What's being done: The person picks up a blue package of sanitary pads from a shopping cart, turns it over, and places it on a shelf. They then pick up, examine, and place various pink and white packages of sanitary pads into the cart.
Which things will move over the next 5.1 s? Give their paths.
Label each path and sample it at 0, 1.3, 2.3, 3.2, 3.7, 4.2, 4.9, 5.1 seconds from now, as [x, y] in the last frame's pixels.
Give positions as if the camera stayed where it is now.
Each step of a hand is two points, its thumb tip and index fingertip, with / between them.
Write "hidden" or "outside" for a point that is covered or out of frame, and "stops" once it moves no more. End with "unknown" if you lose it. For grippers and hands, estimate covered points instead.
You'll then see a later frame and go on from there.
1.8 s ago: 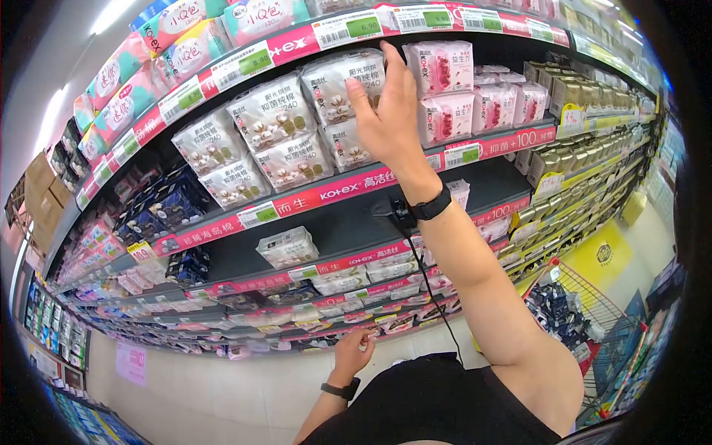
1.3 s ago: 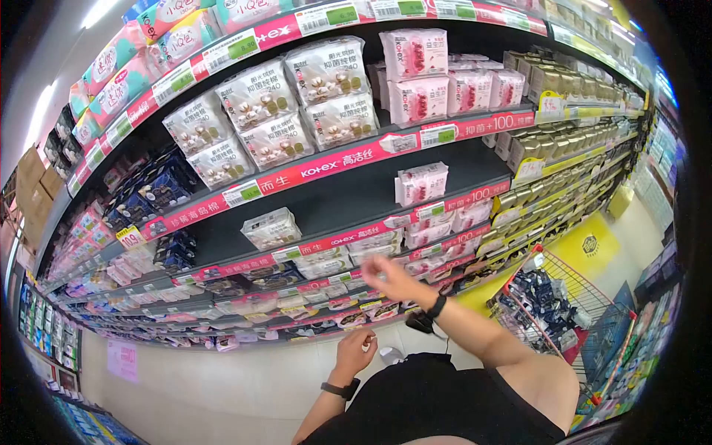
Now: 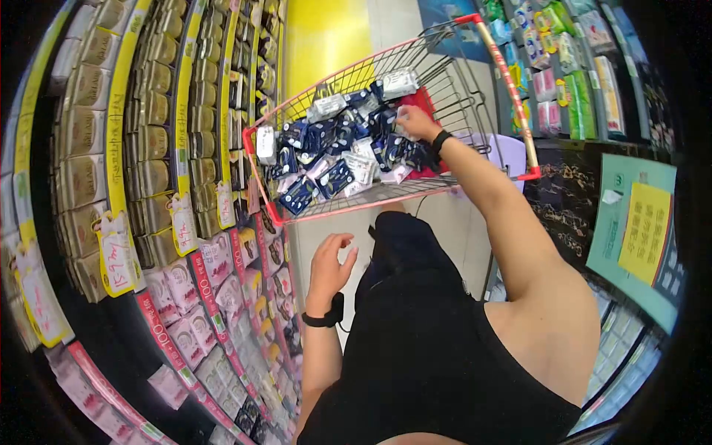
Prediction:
white cotton-print sanitary pad pack: hidden [289, 335] [345, 425] outside outside outside stops
left hand: [354, 251]/[349, 241] [303, 338]/[281, 332] [352, 428]/[345, 429] outside outside outside outside outside
right hand: [395, 122]/[400, 117] [296, 333]/[264, 320] [345, 426]/[341, 417] outside outside outside stops

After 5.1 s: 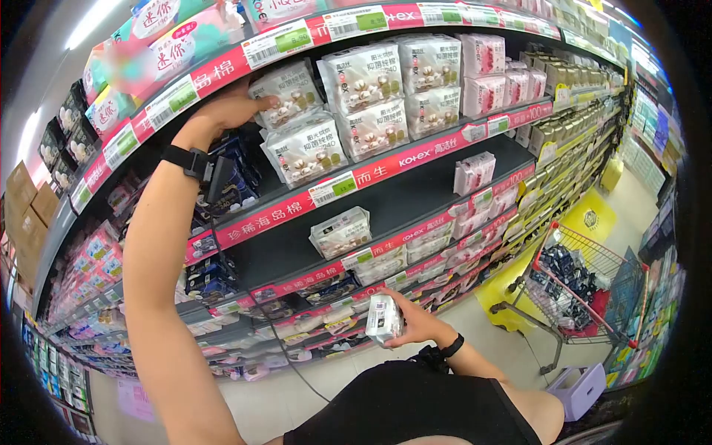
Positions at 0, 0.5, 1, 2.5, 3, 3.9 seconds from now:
white cotton-print sanitary pad pack: [384, 319] [381, 321] [375, 320] [283, 140] [286, 101] [292, 99]
left hand: [281, 102]/[265, 71] [272, 102]/[261, 69] [268, 105]/[246, 79] [270, 177]/[283, 155] [287, 135]/[285, 101] [297, 127]/[285, 104]
right hand: [388, 346]/[384, 289] [384, 349]/[381, 289] [377, 349]/[378, 287] [376, 269]/[383, 246] [376, 293]/[377, 288] [373, 313]/[369, 299]

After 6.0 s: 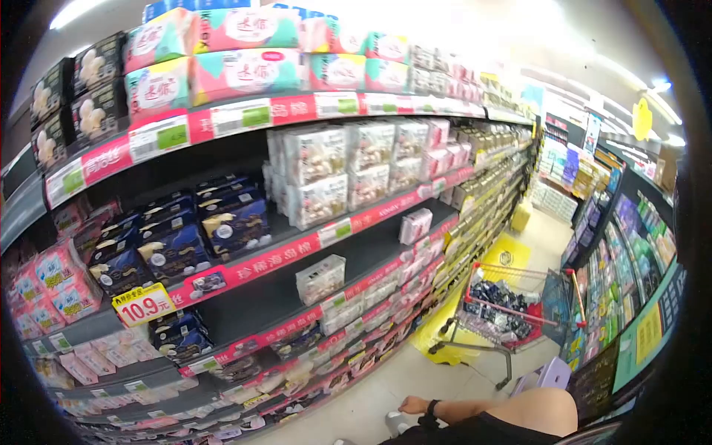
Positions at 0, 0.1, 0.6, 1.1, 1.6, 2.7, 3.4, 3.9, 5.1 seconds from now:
white cotton-print sanitary pad pack: hidden hidden hidden [530, 296] [530, 296] [530, 296] [531, 295] [531, 296] [496, 317]

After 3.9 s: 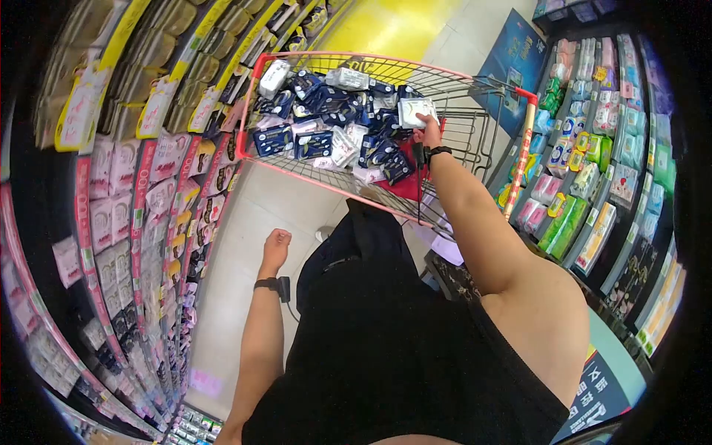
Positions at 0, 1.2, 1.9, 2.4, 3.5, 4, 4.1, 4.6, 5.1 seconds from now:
white cotton-print sanitary pad pack: [416, 112] [331, 151] [325, 156] [317, 135] [235, 352] [237, 380] [236, 378] [217, 378] [162, 374]
left hand: [290, 235]/[289, 236] [300, 308]/[302, 308] [311, 300]/[313, 301] [288, 291]/[291, 291] [251, 359]/[230, 354] [252, 374]/[236, 379] [249, 373]/[235, 377] [231, 379]/[224, 378] [171, 374]/[165, 369]
right hand: [418, 115]/[419, 116] [342, 134]/[346, 131] [323, 162]/[331, 140] [310, 128]/[325, 121] [222, 340]/[220, 337] [243, 384]/[231, 375] [243, 379]/[228, 373] [217, 378]/[209, 376] [161, 372]/[148, 375]

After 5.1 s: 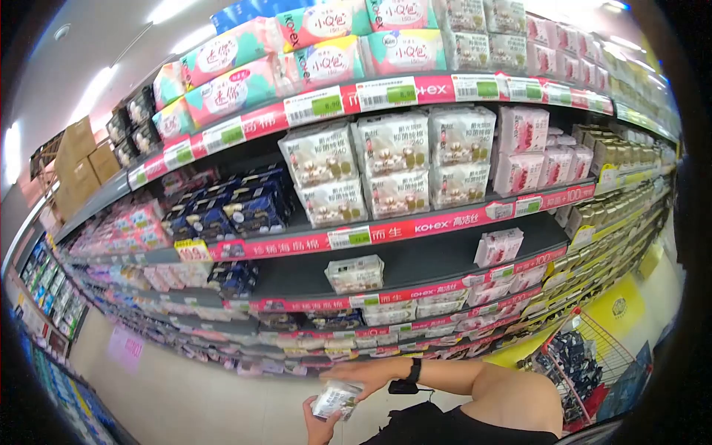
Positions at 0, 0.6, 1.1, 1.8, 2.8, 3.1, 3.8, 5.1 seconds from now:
white cotton-print sanitary pad pack: [337, 399] [332, 377] [328, 366] [342, 357] [338, 365] [338, 365] [339, 367] [313, 336]
white cotton-print sanitary pad pack: [393, 142] [393, 142] [387, 141] [388, 147] [383, 132] [378, 132] [377, 134] [390, 135]
left hand: [339, 412]/[320, 397] [321, 386]/[315, 363] [321, 377]/[317, 359] [335, 366]/[331, 348] [331, 374]/[328, 356] [332, 375]/[329, 355] [334, 378]/[329, 358] [326, 346]/[317, 324]
right hand: [358, 400]/[324, 377] [376, 185]/[371, 126] [359, 162]/[371, 120] [393, 175]/[384, 119] [396, 154]/[383, 114] [392, 147]/[376, 110] [389, 151]/[369, 108] [340, 359]/[317, 326]

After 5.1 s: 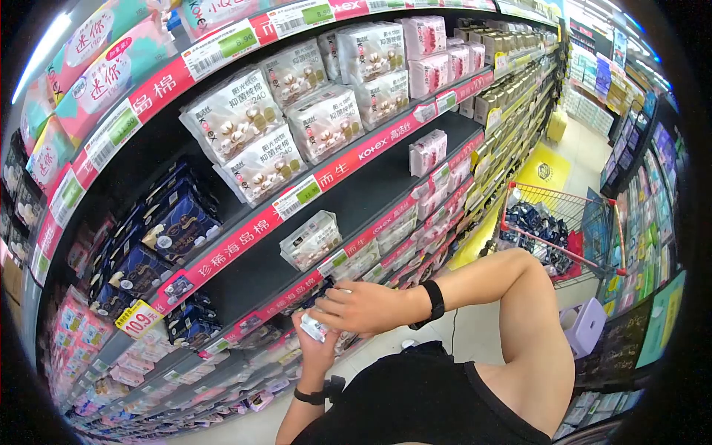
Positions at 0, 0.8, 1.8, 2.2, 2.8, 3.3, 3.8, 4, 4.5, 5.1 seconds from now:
white cotton-print sanitary pad pack: [316, 326] [318, 74] [297, 80] [304, 76] [304, 76] [304, 76] [304, 76] [304, 76] hidden hidden
left hand: [337, 327]/[311, 312] [331, 339]/[315, 327] [335, 345]/[325, 338] [335, 347]/[326, 340] [382, 365]/[380, 361] [457, 369]/[450, 364] [545, 314]/[540, 304] [544, 306]/[540, 297] [534, 214]/[533, 209] [521, 199]/[519, 197]
right hand: [362, 329]/[319, 312] [343, 98]/[312, 55] [323, 97]/[279, 61] [318, 96]/[294, 69] [408, 364]/[410, 345] [429, 350]/[429, 346] [524, 322]/[519, 312] [533, 306]/[530, 296] [562, 277]/[565, 278] [562, 237]/[563, 239]

